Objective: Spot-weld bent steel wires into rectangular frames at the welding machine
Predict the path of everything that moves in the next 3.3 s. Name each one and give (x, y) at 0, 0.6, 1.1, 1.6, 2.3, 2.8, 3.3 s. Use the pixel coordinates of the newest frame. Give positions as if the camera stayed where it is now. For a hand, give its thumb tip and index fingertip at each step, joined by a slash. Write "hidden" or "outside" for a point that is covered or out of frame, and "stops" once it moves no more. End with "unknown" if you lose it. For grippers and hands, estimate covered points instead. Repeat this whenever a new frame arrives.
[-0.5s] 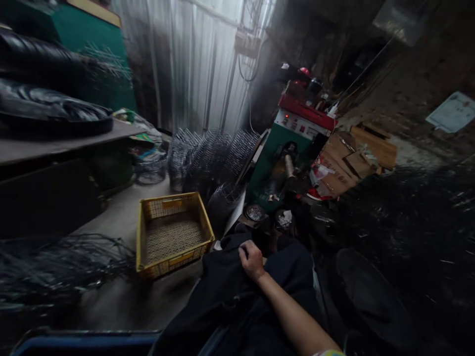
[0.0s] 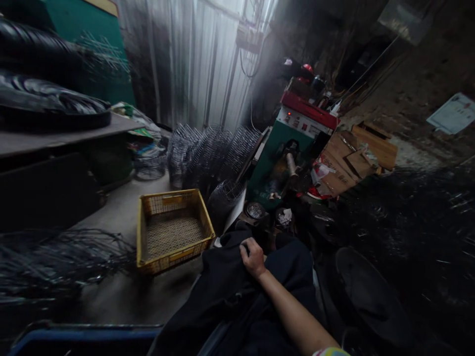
right hand: (241, 246)/(238, 248) (241, 248)/(243, 245) (242, 247)/(244, 243) (240, 247)/(241, 244) (240, 247)/(242, 245) (234, 246)/(237, 242) (120, 341)/(127, 334)

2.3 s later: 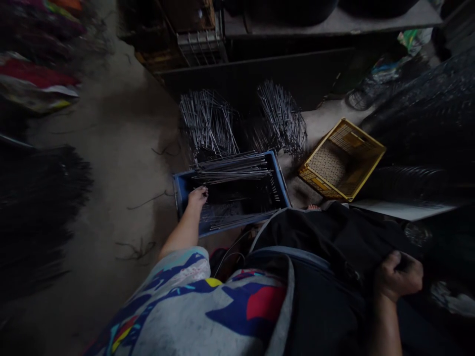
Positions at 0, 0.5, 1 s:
right hand: (394, 255)/(394, 255) (391, 246)/(394, 246) (297, 196)/(298, 196)

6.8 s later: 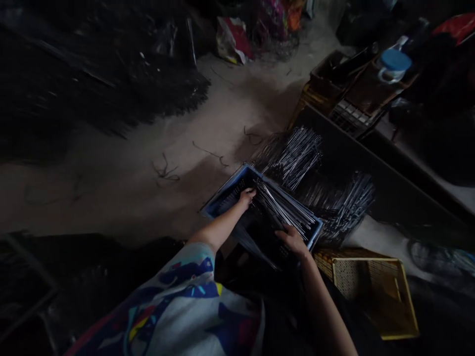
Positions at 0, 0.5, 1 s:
right hand: (277, 232)/(276, 233) (271, 216)/(271, 216) (270, 212)/(273, 210)

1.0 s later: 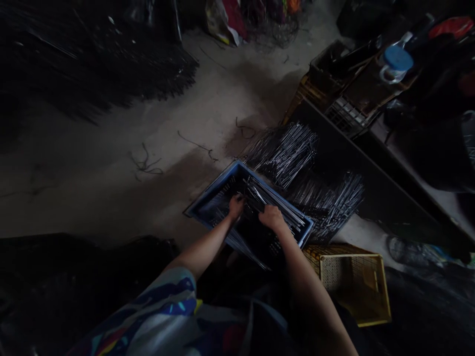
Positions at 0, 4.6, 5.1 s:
bundle of bent steel wires: (270, 205) (259, 236) (257, 232)
left hand: (246, 195)/(244, 196) (268, 239)/(267, 222) (266, 230)/(272, 210)
right hand: (261, 214)/(264, 211) outside outside

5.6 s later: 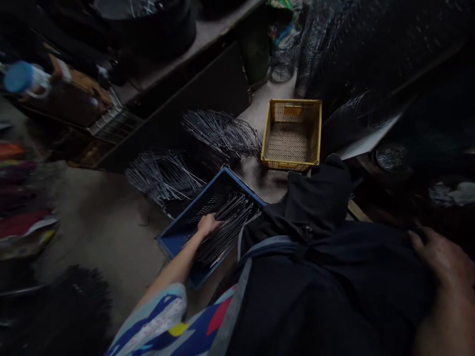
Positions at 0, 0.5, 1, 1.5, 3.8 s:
bundle of bent steel wires: (225, 225) (229, 227) (228, 231) (227, 230) (410, 169)
left hand: (223, 222)/(218, 218) (238, 238)/(236, 234) (240, 241)/(243, 240) (241, 239)/(240, 237) (370, 196)/(351, 169)
right hand: (409, 229)/(415, 233) (404, 227)/(412, 232) (397, 225)/(408, 226) (398, 224)/(408, 228) (420, 236)/(418, 229)

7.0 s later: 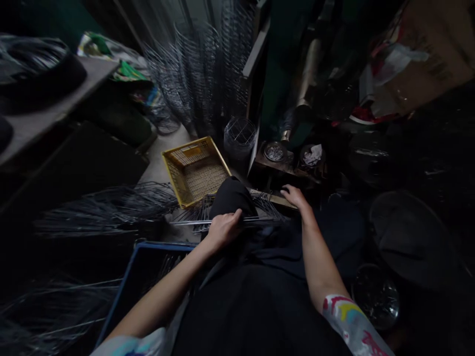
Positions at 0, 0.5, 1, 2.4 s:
bundle of bent steel wires: (223, 221) (240, 203) (227, 196) (228, 227)
left hand: (241, 227)/(240, 218) (233, 214)/(227, 205) (219, 209)/(214, 201) (171, 227)/(178, 216)
right hand: (282, 192)/(281, 189) (248, 237)/(251, 228) (255, 228)/(259, 233) (271, 202)/(272, 192)

